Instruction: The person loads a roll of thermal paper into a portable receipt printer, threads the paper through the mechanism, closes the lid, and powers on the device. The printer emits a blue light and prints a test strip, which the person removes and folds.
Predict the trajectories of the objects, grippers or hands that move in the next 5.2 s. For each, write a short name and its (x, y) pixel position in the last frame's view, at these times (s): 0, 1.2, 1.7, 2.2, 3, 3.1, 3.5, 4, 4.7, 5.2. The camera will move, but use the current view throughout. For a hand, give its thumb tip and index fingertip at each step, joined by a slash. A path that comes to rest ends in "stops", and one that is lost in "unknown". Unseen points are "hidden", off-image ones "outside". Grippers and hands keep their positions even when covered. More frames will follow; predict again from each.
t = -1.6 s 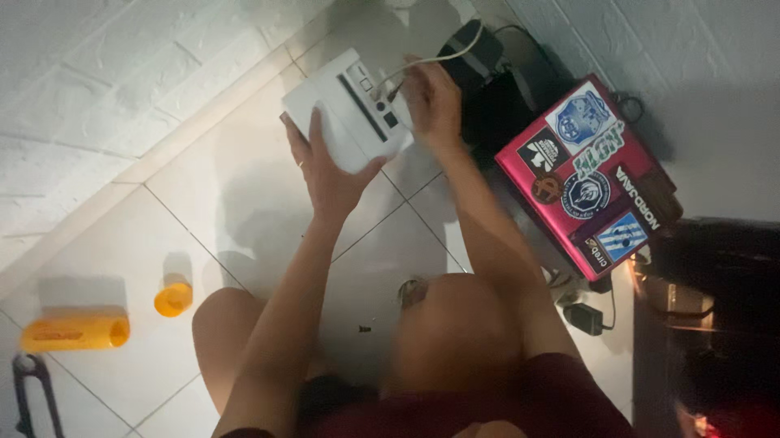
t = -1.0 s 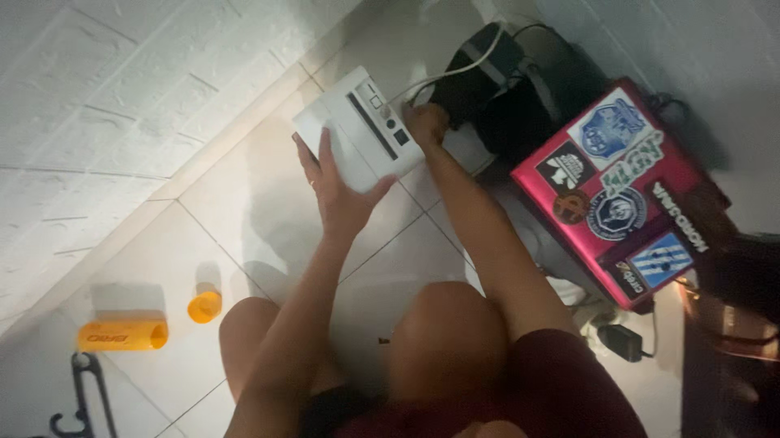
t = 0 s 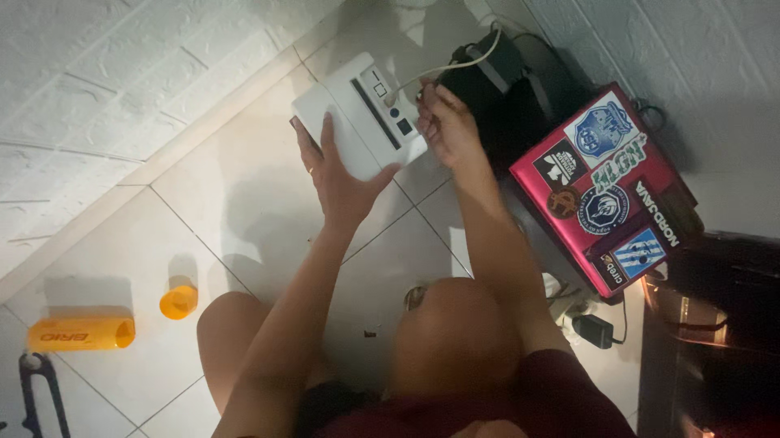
black power cable with plug: (424, 88) (422, 96) (420, 95) (421, 95) (417, 97) (416, 96) (410, 98) (410, 96) (407, 100) (409, 93)
right hand: (427, 96)/(426, 93) (432, 93)/(419, 92) (428, 92)/(415, 90) (428, 89)/(418, 91) (412, 92)/(419, 106) (411, 92)/(419, 105) (400, 98)/(416, 109) (393, 104)/(410, 109) (403, 104)/(410, 108) (403, 102)/(412, 107)

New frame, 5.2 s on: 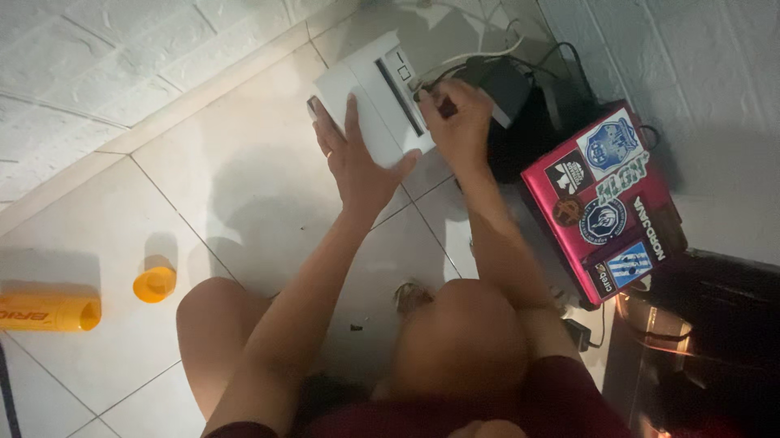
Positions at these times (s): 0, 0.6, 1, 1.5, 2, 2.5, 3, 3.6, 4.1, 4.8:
white thermal printer: (369, 99) (370, 101) (369, 104) (369, 113) (372, 110) (383, 103) (372, 145) (380, 157) (397, 136) (378, 136)
black power cable with plug: (427, 88) (430, 100) (446, 107) (486, 107) stops
left hand: (420, 156)/(350, 97) (419, 158)/(350, 99) (413, 157)/(347, 98) (284, 110)/(295, 95) (296, 101)/(316, 95) (310, 112)/(320, 106) (347, 145)/(323, 133) (356, 151)/(334, 132) (353, 156)/(330, 124) (357, 155)/(318, 125)
right hand: (424, 95)/(433, 101) (420, 99)/(428, 101) (416, 101)/(425, 104) (365, 195)/(433, 136) (357, 188)/(427, 131) (380, 179)/(447, 115) (405, 170)/(415, 137) (407, 192)/(410, 165) (382, 217)/(442, 152) (391, 195)/(443, 156)

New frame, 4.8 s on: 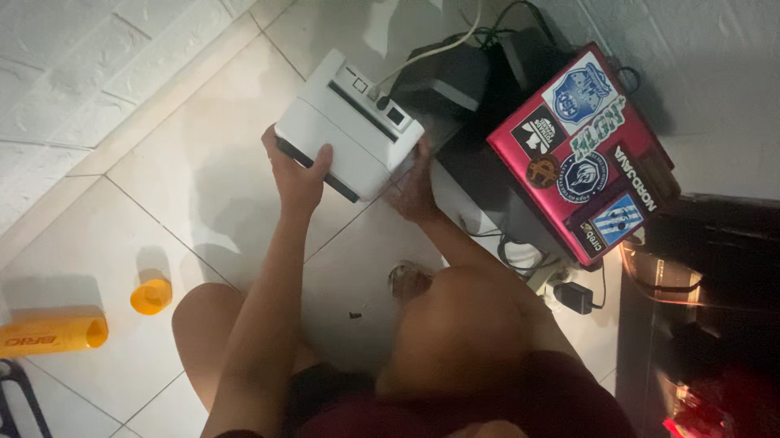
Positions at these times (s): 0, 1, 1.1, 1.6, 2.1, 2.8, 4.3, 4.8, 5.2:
white thermal printer: (349, 125) (351, 127) (353, 128) (364, 118) (361, 107) (354, 131) (371, 139) stops
left hand: (328, 149)/(284, 124) (312, 150)/(287, 125) (298, 148)/(289, 120) (297, 144)/(296, 125) (315, 146)/(296, 121) (322, 160)/(310, 147) (347, 195)/(347, 162) (348, 211)/(341, 173) (341, 222)/(324, 185)
right hand: (375, 184)/(419, 136) (375, 191)/(423, 146) (369, 203)/(426, 145) (360, 195)/(382, 134) (375, 189)/(405, 112) (397, 162)/(388, 138) (384, 199)/(387, 165) (390, 193)/(390, 170) (395, 199)/(391, 170)

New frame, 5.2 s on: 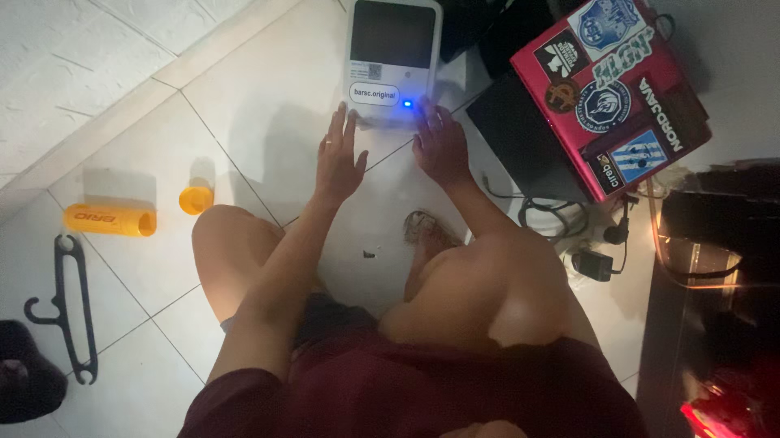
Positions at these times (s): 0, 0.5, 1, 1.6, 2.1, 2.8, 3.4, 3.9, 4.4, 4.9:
left hand: (365, 155)/(351, 112) (361, 155)/(353, 111) (360, 155)/(352, 111) (360, 157)/(351, 113) (360, 155)/(353, 112) (360, 155)/(351, 111) (359, 155)/(351, 111) (349, 152)/(350, 112) (345, 153)/(350, 114) (360, 149)/(338, 114)

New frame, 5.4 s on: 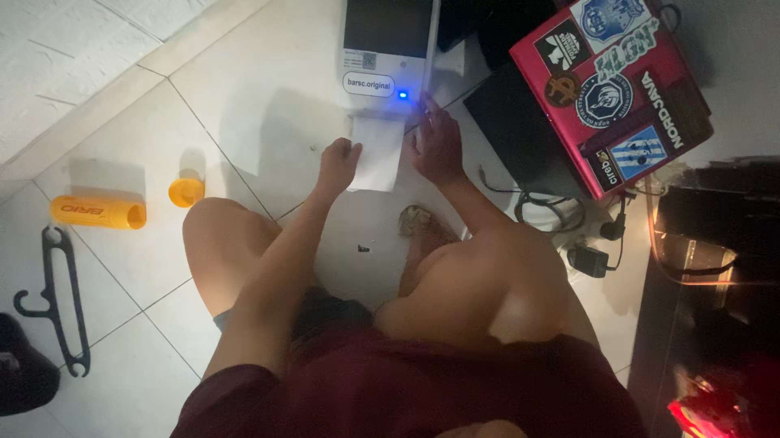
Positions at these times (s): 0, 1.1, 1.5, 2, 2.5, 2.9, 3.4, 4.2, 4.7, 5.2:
white paper strip: (375, 155) (379, 155) (367, 154) (386, 113) (396, 95) (392, 95) (387, 122) (381, 150) (379, 64) (381, 24)
left hand: (359, 146)/(351, 155) (352, 146)/(352, 167) (348, 146)/(350, 162) (362, 126)/(362, 126) (343, 98)/(347, 113) (337, 94)/(340, 103) (372, 132)/(373, 135) (353, 142)/(353, 161) (359, 94)/(348, 66) (374, 83)/(369, 43)
right hand: (414, 135)/(417, 96) (398, 138)/(408, 155) (376, 136)/(383, 151) (421, 97)/(422, 90) (443, 90)/(438, 98) (437, 96)/(441, 90) (414, 123)/(419, 108) (416, 143)/(425, 155) (428, 64)/(439, 71) (427, 112)/(426, 58)

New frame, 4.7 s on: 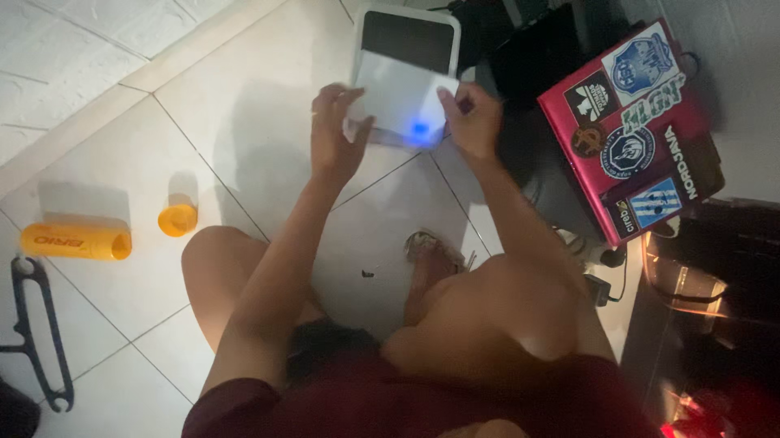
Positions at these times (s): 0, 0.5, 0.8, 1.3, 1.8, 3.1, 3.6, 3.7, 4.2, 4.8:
white paper strip: (401, 97) (401, 57) (410, 59) (408, 90) (408, 90) (408, 90) (408, 90) (408, 90) (408, 90) hidden
pale yellow cloth: (423, 247) (423, 247) (423, 247) (423, 247) (422, 237) (376, 276) (404, 242) (401, 249) (381, 219) (366, 203)
left hand: (371, 122)/(363, 95) (383, 109)/(381, 72) (388, 113)/(389, 71) (369, 164)/(368, 121) (319, 240)/(316, 218) (347, 205)/(336, 178) (397, 195)/(389, 149) (402, 210)/(406, 182) (360, 175)/(341, 177) (343, 228)/(346, 219)
right hand: (440, 95)/(450, 101) (440, 142)/(440, 90) (397, 116)/(416, 66) (414, 177)/(433, 150) (435, 228)/(448, 209) (412, 210)/(428, 186) (416, 195)/(417, 192) (409, 208)/(410, 204) (416, 195)/(423, 170) (390, 234)/(390, 237)

